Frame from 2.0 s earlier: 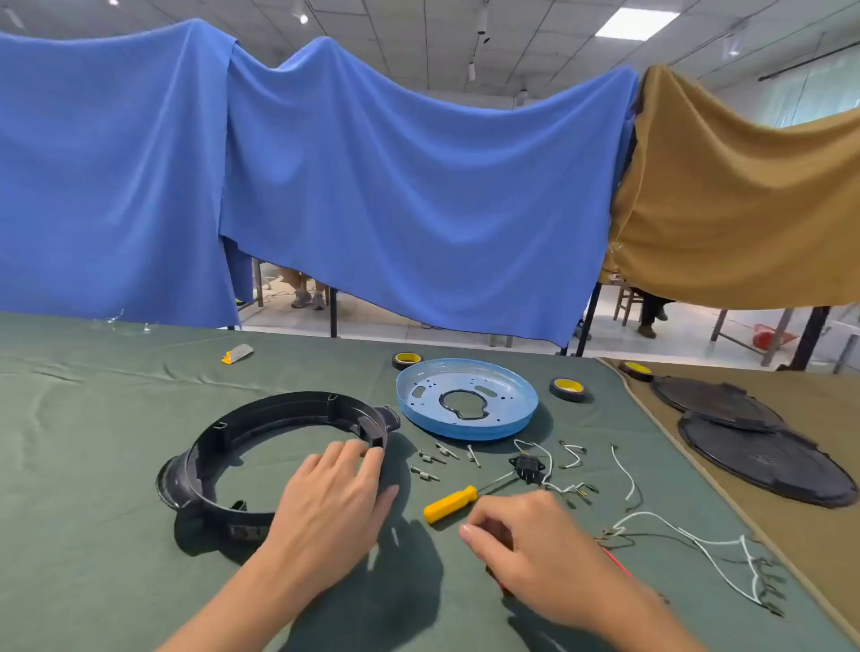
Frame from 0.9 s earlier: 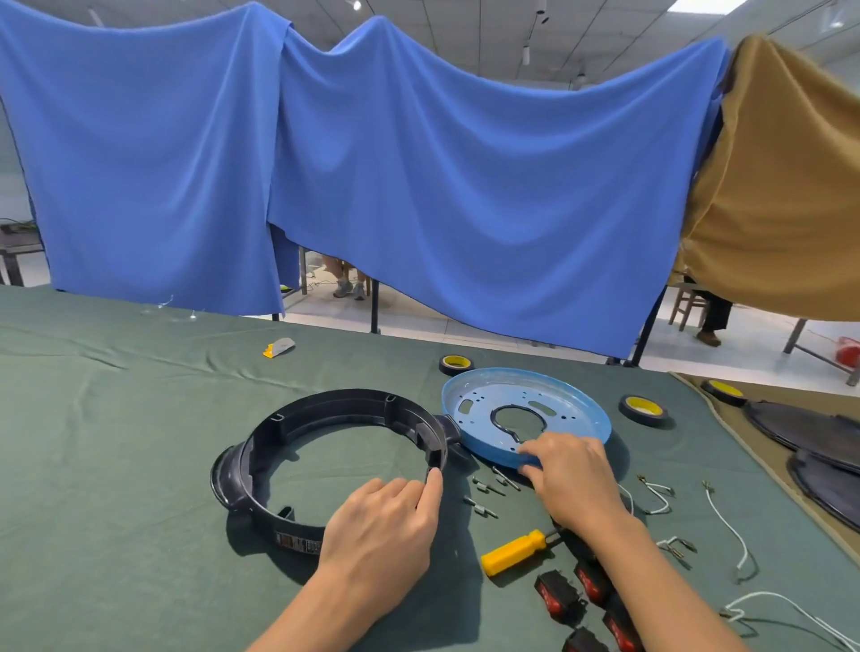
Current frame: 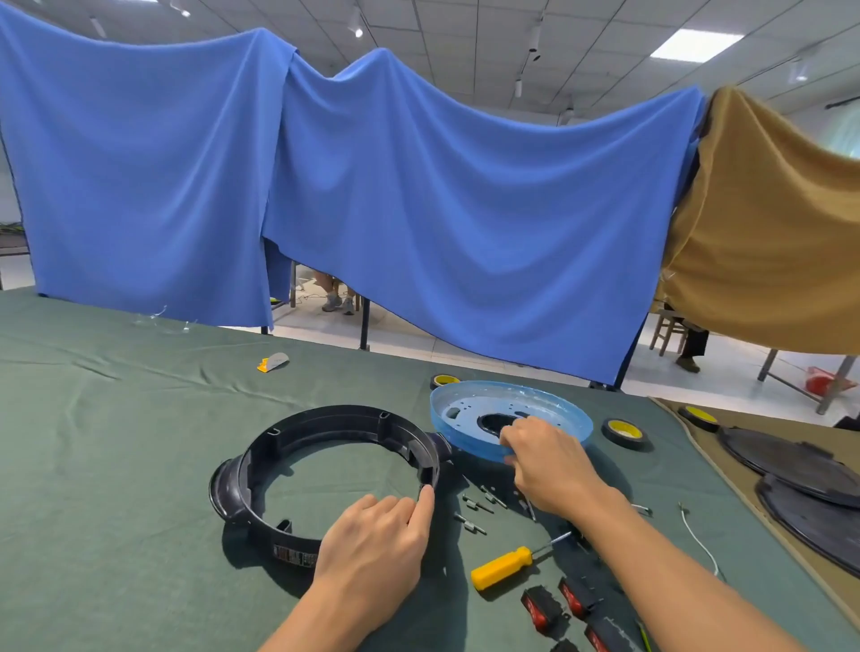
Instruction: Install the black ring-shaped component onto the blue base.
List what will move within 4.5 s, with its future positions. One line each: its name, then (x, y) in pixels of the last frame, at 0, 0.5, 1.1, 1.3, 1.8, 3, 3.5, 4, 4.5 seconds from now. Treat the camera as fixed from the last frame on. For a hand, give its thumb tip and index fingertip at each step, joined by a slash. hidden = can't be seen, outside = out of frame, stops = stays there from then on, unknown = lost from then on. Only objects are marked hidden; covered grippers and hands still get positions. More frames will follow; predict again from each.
black plastic ring: (335, 484) (335, 484) (341, 494) (341, 493) (313, 459) (275, 457) (278, 449) (380, 366) (435, 411)
round blue base: (511, 421) (476, 381) (485, 391) (517, 389) (532, 461) (305, 565) (355, 552) (382, 552) (382, 552)
left hand: (388, 561)/(412, 506) (402, 567)/(424, 518) (401, 544)/(376, 540) (401, 602)/(387, 574) (332, 495)/(323, 485) (336, 459)/(326, 441) (328, 442)/(320, 431) (382, 333)/(370, 339) (352, 343)/(367, 335)
right hand: (502, 446)/(501, 445) (507, 446)/(510, 447) (519, 415)/(515, 413) (586, 408)/(578, 397) (646, 464)/(620, 440) (406, 565)/(431, 562) outside/(378, 542) (494, 455)/(484, 441) (531, 405)/(515, 406)

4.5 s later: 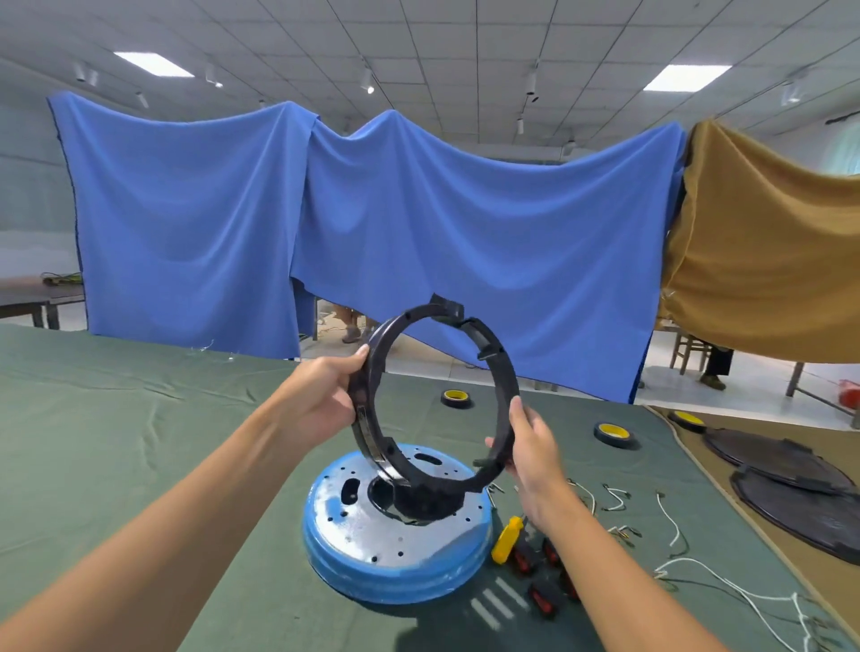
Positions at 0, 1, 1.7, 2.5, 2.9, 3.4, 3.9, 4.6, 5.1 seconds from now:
black plastic ring: (435, 403) (408, 505) (406, 503) (414, 505) (412, 506) (408, 509) (411, 508) (419, 505) (423, 504)
left hand: (373, 353)/(383, 347) (354, 412)/(349, 454) (348, 430)/(337, 444) (351, 421)/(353, 437) (347, 430)/(352, 460) (340, 441)/(347, 461) (339, 436)/(335, 456) (418, 476)/(408, 494) (419, 491)/(409, 506)
right hand: (511, 398)/(501, 403) (479, 458)/(490, 483) (458, 436)/(470, 457) (455, 436)/(446, 432) (453, 435)/(443, 432) (450, 435)/(439, 434) (459, 429)/(450, 439) (458, 442)/(468, 445) (472, 451)/(466, 450)

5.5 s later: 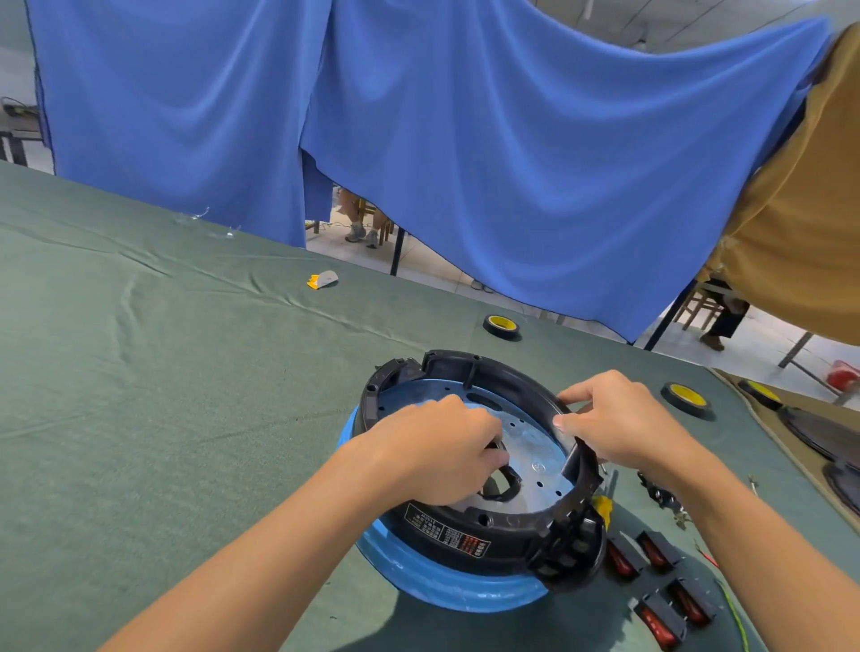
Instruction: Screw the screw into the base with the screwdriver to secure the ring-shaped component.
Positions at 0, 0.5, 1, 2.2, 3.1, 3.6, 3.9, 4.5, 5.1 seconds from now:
black plastic ring: (478, 462) (467, 457) (468, 456) (421, 439) (421, 442) (421, 443) (423, 442) (428, 442) (438, 443)
left hand: (501, 443)/(481, 454) (629, 472)/(576, 440) (595, 467)/(577, 412) (566, 447)/(519, 381) (569, 454)/(522, 388) (566, 453)/(523, 389) (568, 455)/(532, 406) (562, 444)/(537, 432) (572, 537)/(538, 431)
right hand: (556, 415)/(547, 405) (593, 461)/(581, 452) (615, 487)/(596, 485) (561, 466)/(554, 464) (540, 424)/(533, 424) (544, 437)/(540, 428) (573, 409)/(572, 411) (567, 462)/(572, 455) (560, 439)/(562, 446)

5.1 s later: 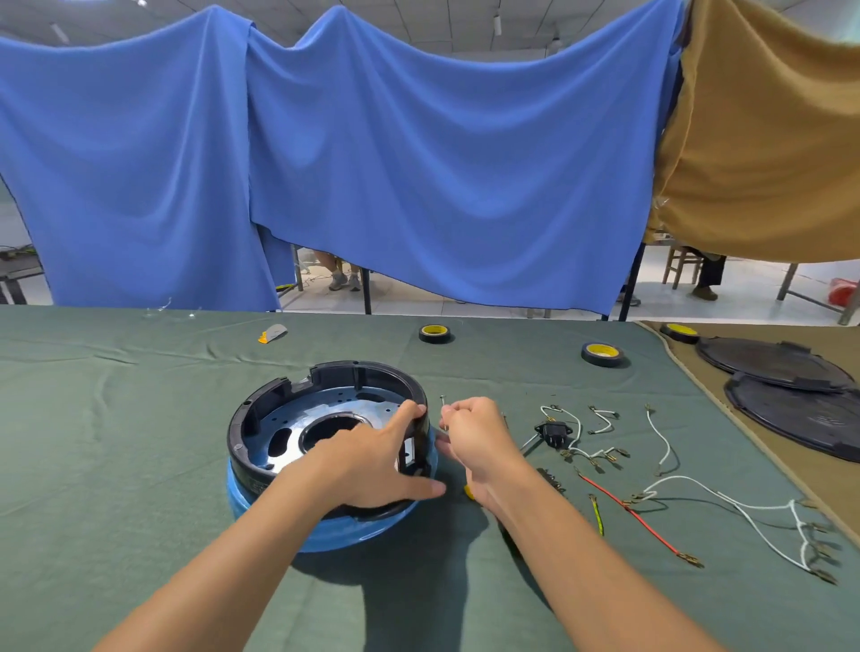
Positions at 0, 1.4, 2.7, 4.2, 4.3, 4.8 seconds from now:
black plastic ring: (329, 438) (288, 408) (296, 402) (324, 471) (329, 474) (333, 479)
round blue base: (331, 461) (318, 438) (363, 413) (375, 436) (375, 437) (375, 446)
long silver screw: (442, 406) (425, 378) (369, 326) (296, 388) (298, 389) (285, 399)
left hand: (444, 485)/(421, 411) (389, 432)/(357, 351) (310, 292)/(299, 316) (234, 384)/(296, 415) (243, 392)/(296, 419) (245, 398)/(296, 426)
right hand: (441, 413)/(438, 417) (419, 381)/(388, 380) (368, 325)/(363, 331) (304, 382)/(299, 394) (306, 384)/(300, 395) (269, 367)/(259, 368)

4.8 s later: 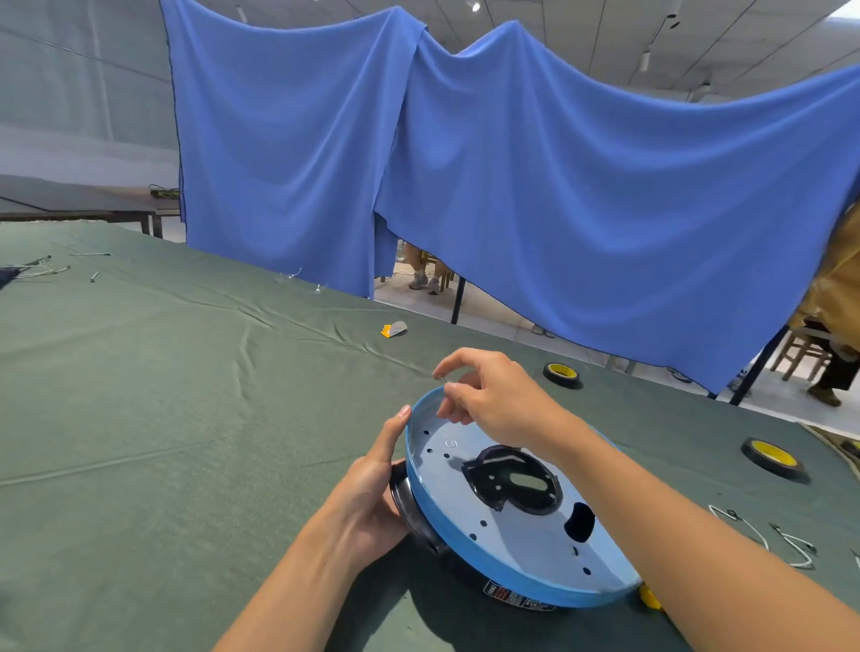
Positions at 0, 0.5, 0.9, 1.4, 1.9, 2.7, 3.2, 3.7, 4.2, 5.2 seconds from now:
black plastic ring: (490, 524) (493, 527) (498, 530) (500, 530) (500, 530) (511, 517) (518, 514) stops
round blue base: (524, 495) (526, 496) (533, 498) (531, 499) (531, 497) (553, 480) (540, 467) stops
long silver screw: (452, 419) (433, 424) (438, 430) hidden hidden hidden (430, 425) (421, 433) stops
left hand: (419, 408)/(447, 447) (421, 410)/(449, 448) (426, 411)/(457, 455) (423, 412)/(454, 456) (420, 413)/(453, 456) (414, 410)/(441, 452) (433, 432)/(442, 451) stops
right hand: (446, 381)/(434, 378) (436, 406)/(437, 406) (445, 421)/(431, 420) (437, 423)/(428, 424) (424, 420)/(444, 430) (442, 446)/(464, 455) (442, 422)/(470, 434) (433, 437)/(461, 445) (441, 438)/(472, 441) (447, 431)/(476, 439)

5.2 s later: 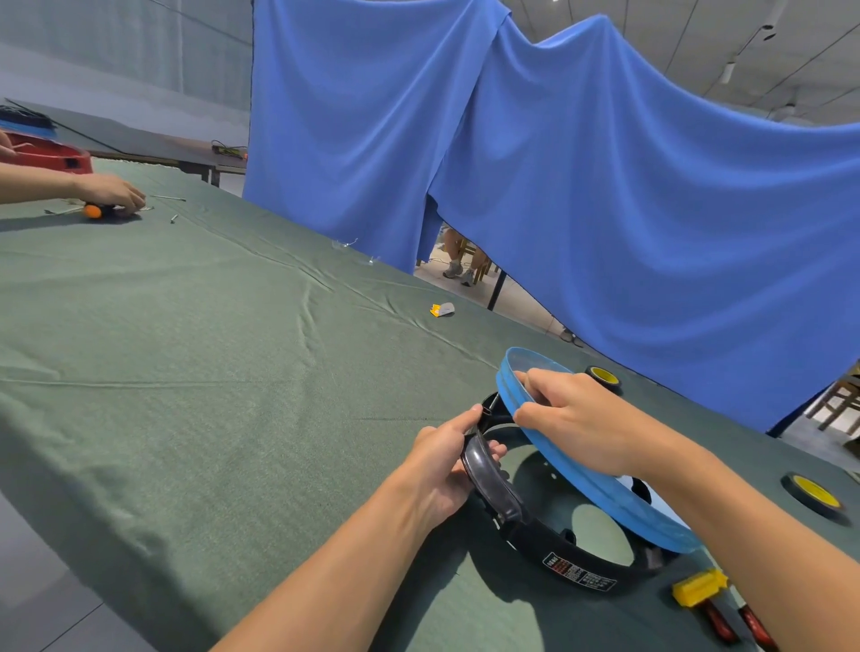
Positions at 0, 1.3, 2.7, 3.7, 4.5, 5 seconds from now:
black plastic ring: (564, 495) (567, 507) (575, 497) (585, 477) stops
round blue base: (597, 450) (593, 469) (592, 465) (611, 458) stops
left hand: (487, 411)/(489, 429) (486, 384)/(514, 435) (512, 397)/(515, 421) (528, 374)/(550, 419) (531, 379)/(549, 416) (531, 382)/(548, 415)
right hand: (512, 405)/(541, 417) (479, 440)/(510, 452) (714, 501)/(692, 504) (536, 393)/(529, 377) (546, 386)/(527, 385) (540, 386)/(531, 389)

